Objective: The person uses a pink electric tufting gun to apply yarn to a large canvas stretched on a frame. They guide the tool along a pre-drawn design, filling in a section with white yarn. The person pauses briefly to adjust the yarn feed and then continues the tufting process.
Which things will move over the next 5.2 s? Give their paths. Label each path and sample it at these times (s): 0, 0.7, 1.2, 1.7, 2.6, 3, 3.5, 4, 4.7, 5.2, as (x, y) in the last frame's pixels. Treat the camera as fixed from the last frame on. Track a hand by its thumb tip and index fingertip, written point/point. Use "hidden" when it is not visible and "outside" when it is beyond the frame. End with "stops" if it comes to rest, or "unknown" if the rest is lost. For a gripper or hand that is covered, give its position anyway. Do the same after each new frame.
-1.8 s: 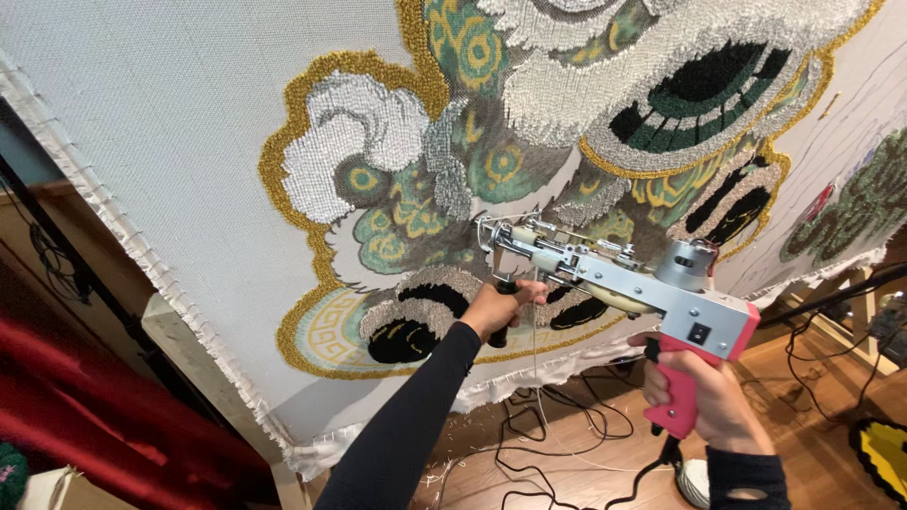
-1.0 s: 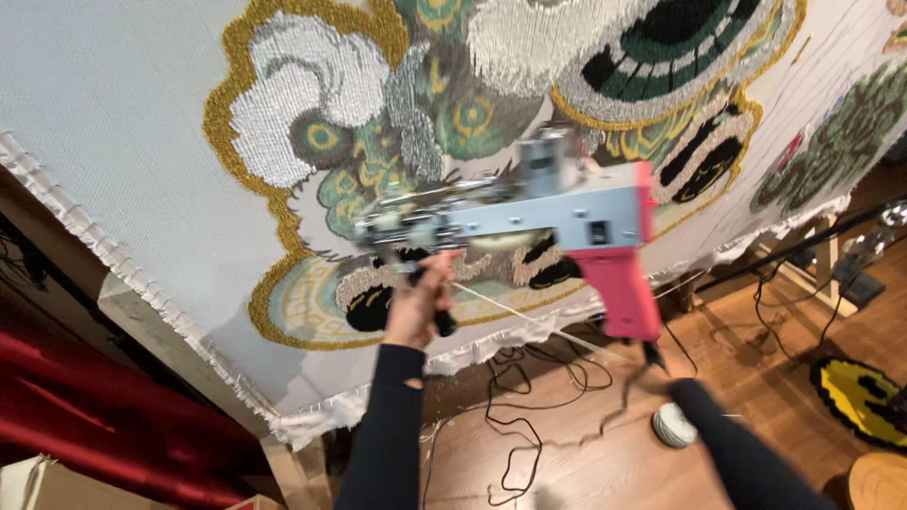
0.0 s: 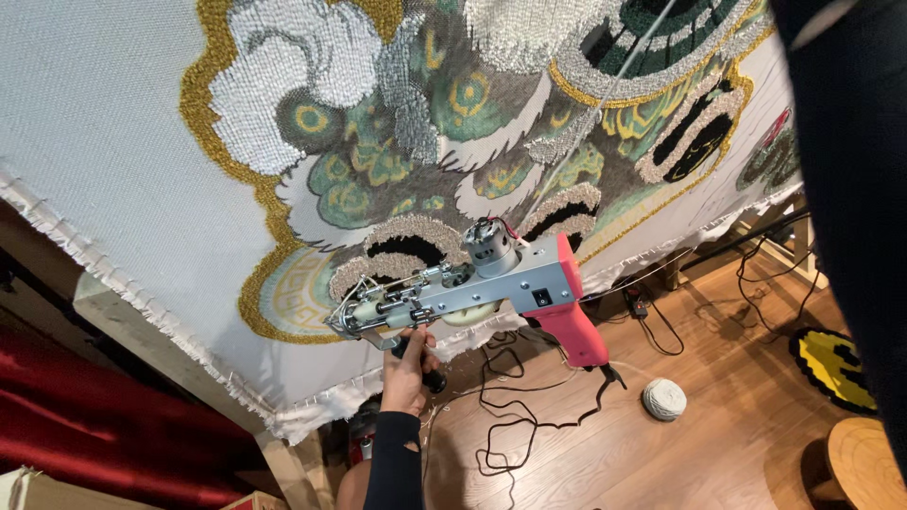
pink and silver tufting gun: (479, 292) (480, 289) (512, 281) (517, 291) (520, 282) (547, 262) (567, 258) (608, 236) (590, 236) (572, 228)
white yarn strand: (631, 276) (628, 281) (446, 381) (450, 379) (450, 380) (465, 366) (473, 370) (491, 324) (481, 326) (482, 321)
left hand: (419, 332)/(422, 339) (417, 327)/(420, 334) (432, 322)/(436, 327) (438, 326)/(442, 326) (439, 322)/(442, 319) (461, 300)/(467, 305) (477, 289)/(471, 304) (497, 235)/(476, 260) (484, 237)/(468, 257) (469, 227)/(451, 248)
right hand: (742, 35)/(726, 55) (623, 207)/(610, 188) (574, 301)/(565, 303) (567, 276)/(558, 226) (627, 267)/(575, 243) (594, 294)/(597, 302) (608, 297)/(605, 297) (621, 287)/(626, 291) (602, 287)/(606, 291) (579, 277)/(586, 280)

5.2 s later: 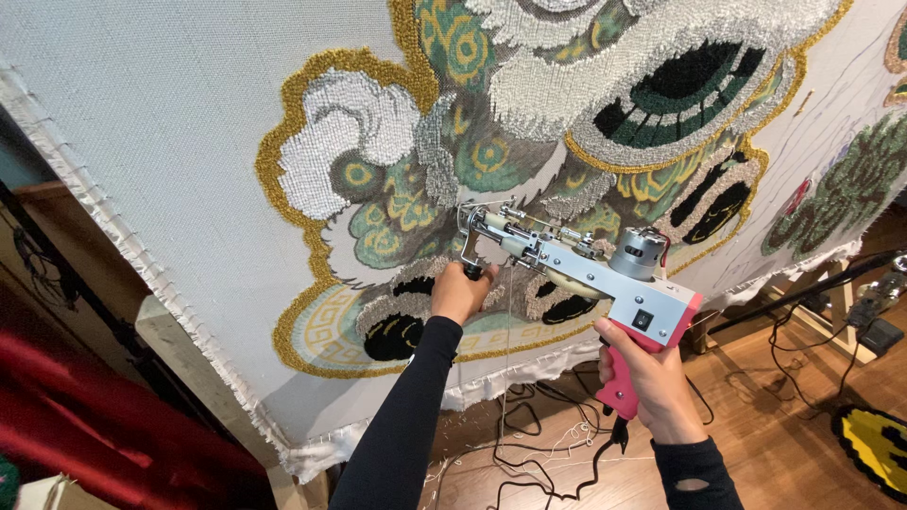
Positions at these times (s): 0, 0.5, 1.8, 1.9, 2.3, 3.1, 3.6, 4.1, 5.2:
pink and silver tufting gun: (598, 278) (564, 269) (551, 259) (554, 257) (577, 261) (632, 296) (617, 298) (605, 285) (557, 268)
white yarn strand: (505, 361) (491, 373) hidden hidden (492, 359) (506, 355) (490, 371) (487, 366) (475, 350)
left hand: (497, 268)/(478, 287) (465, 267)/(443, 288) (448, 245)/(438, 261) (449, 241)/(438, 254) (495, 255)/(489, 243) (526, 280)/(527, 279) (512, 295)/(510, 305) (500, 293)/(501, 300) (480, 253)/(480, 267)
right hand: (602, 327)/(610, 330) (557, 318)/(568, 320) (543, 315)/(549, 318) (543, 312)/(550, 316) (575, 324)/(566, 319) (642, 361)/(621, 355) (629, 361)/(607, 357) (616, 347)/(597, 345) (558, 322)/(557, 322)

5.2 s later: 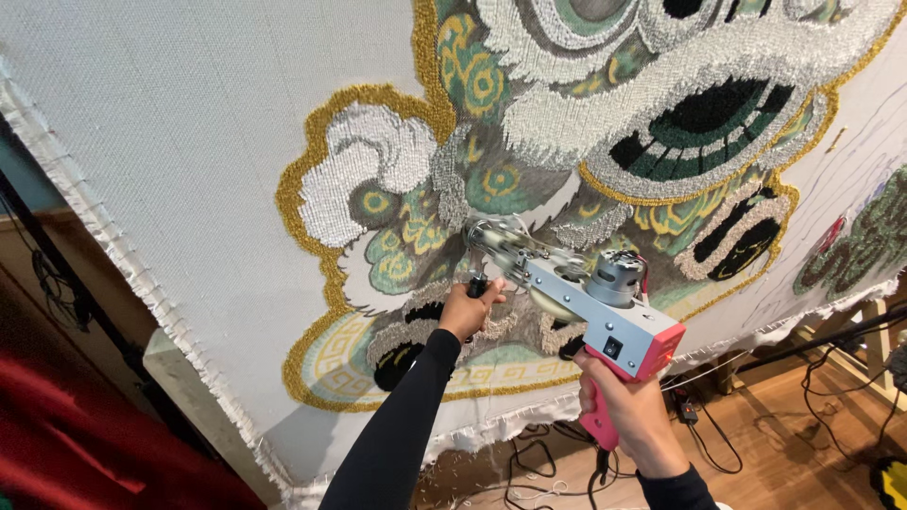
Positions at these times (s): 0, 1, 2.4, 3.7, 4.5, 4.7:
pink and silver tufting gun: (581, 302) (618, 299) (647, 320) (582, 293) (617, 302) (650, 315)
white yarn strand: (495, 382) (498, 382) (515, 398) (495, 370) (501, 386) (512, 401)
left hand: (501, 283)/(500, 297) (528, 284)/(519, 269) (540, 323)/(535, 330) (508, 279)/(503, 275) (526, 288)/(520, 278) (540, 292)/(543, 309)
right hand: (584, 360)/(582, 360) (625, 364)/(608, 355) (666, 387)/(640, 380) (580, 350)/(576, 353) (623, 366)/(610, 364) (664, 377)/(651, 376)

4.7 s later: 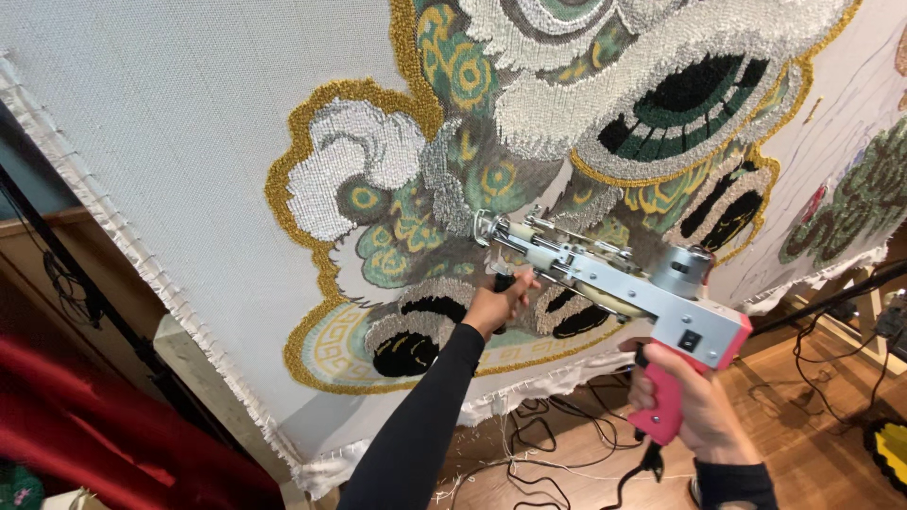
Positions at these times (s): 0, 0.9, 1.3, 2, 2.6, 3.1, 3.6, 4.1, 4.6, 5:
pink and silver tufting gun: (638, 293) (523, 379) (464, 458) (546, 392) (734, 310) (786, 254) (716, 211) (717, 230) (776, 264) (847, 313)
white yarn strand: (507, 382) (697, 340) (577, 397) (694, 412) (885, 241) outside outside outside outside outside
left hand: (531, 275)/(536, 292) (455, 356)/(440, 343) (513, 349)/(510, 380) (637, 321)/(634, 348) (875, 243)/(882, 257) outside (824, 142)/(823, 154) (801, 166)/(803, 177) (856, 186)/(855, 201) outside
right hand: (651, 351)/(639, 352) (634, 373)/(584, 357) (615, 398)/(612, 396) (727, 427)/(724, 438) outside/(900, 259) outside/(900, 237) outside outside outside outside

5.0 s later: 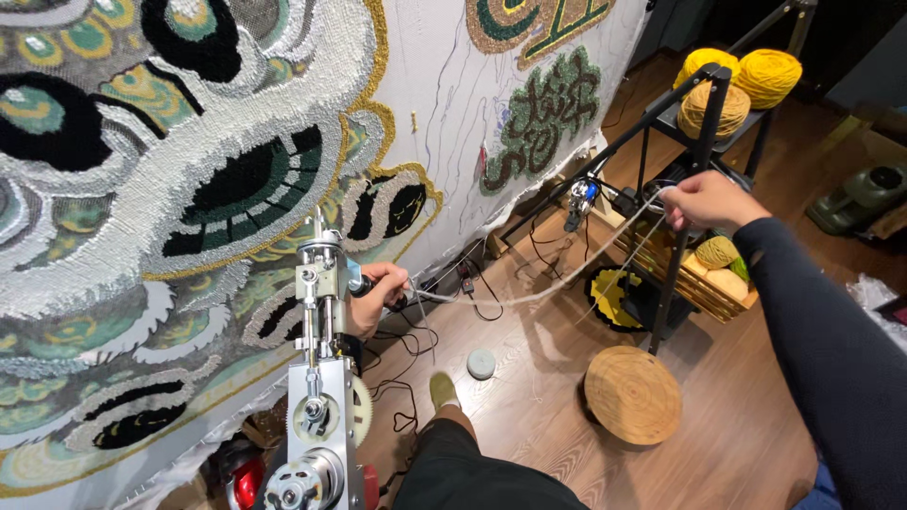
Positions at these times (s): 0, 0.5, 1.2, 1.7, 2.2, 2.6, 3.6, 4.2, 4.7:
pink and silver tufting gun: (319, 404) (386, 388) (392, 352) (356, 324) (336, 323) (341, 327) (428, 305) (450, 292) (449, 313)
white yarn strand: (560, 283) (558, 334) (560, 247) (566, 221) (537, 228) (532, 238) (495, 182) (502, 180) (485, 174)
left hand: (402, 274)/(405, 285) (471, 270)/(476, 279) (458, 256)/(461, 265) (411, 236)/(414, 246) (402, 236)/(404, 247) (406, 239)/(408, 252) (469, 202)/(463, 221) (489, 202)/(480, 220) (429, 237)/(431, 245)
right hand: (662, 195)/(668, 214) (613, 251)/(614, 240) (661, 234)/(668, 258) (777, 192)/(770, 220) (703, 181)/(691, 175) (678, 179)/(668, 176) (516, 167)/(510, 143) (520, 165)/(513, 162) (514, 165)/(505, 160)

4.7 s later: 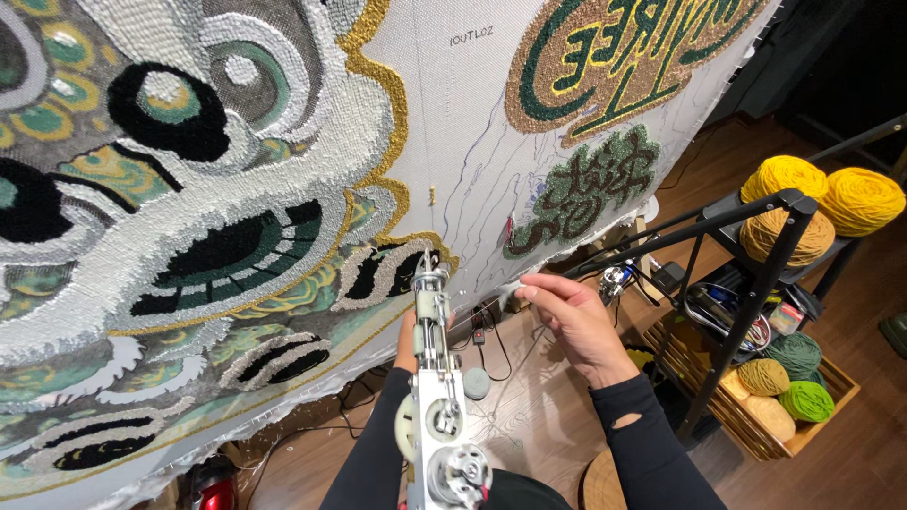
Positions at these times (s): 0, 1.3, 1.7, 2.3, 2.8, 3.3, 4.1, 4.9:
pink and silver tufting gun: (439, 408) (480, 409) (479, 407) (481, 407) (483, 406) (481, 405) (479, 404) (475, 412)
white yarn strand: (496, 295) (501, 278) (488, 294) (488, 284) (490, 281) (488, 279) (479, 277) (509, 297)
left hand: (436, 317)/(438, 325) (452, 311)/(435, 295) (449, 311)/(434, 298) (449, 305)/(441, 298) (456, 307)/(443, 299) (456, 305)/(444, 296) (452, 305)/(442, 297) (479, 306)/(479, 288)
right hand: (531, 294)/(522, 283) (513, 292)/(507, 280) (504, 301)/(498, 291) (506, 294)/(497, 285) (504, 288)/(499, 280) (504, 287)/(494, 275) (481, 287)/(482, 267) (508, 277)/(502, 271)

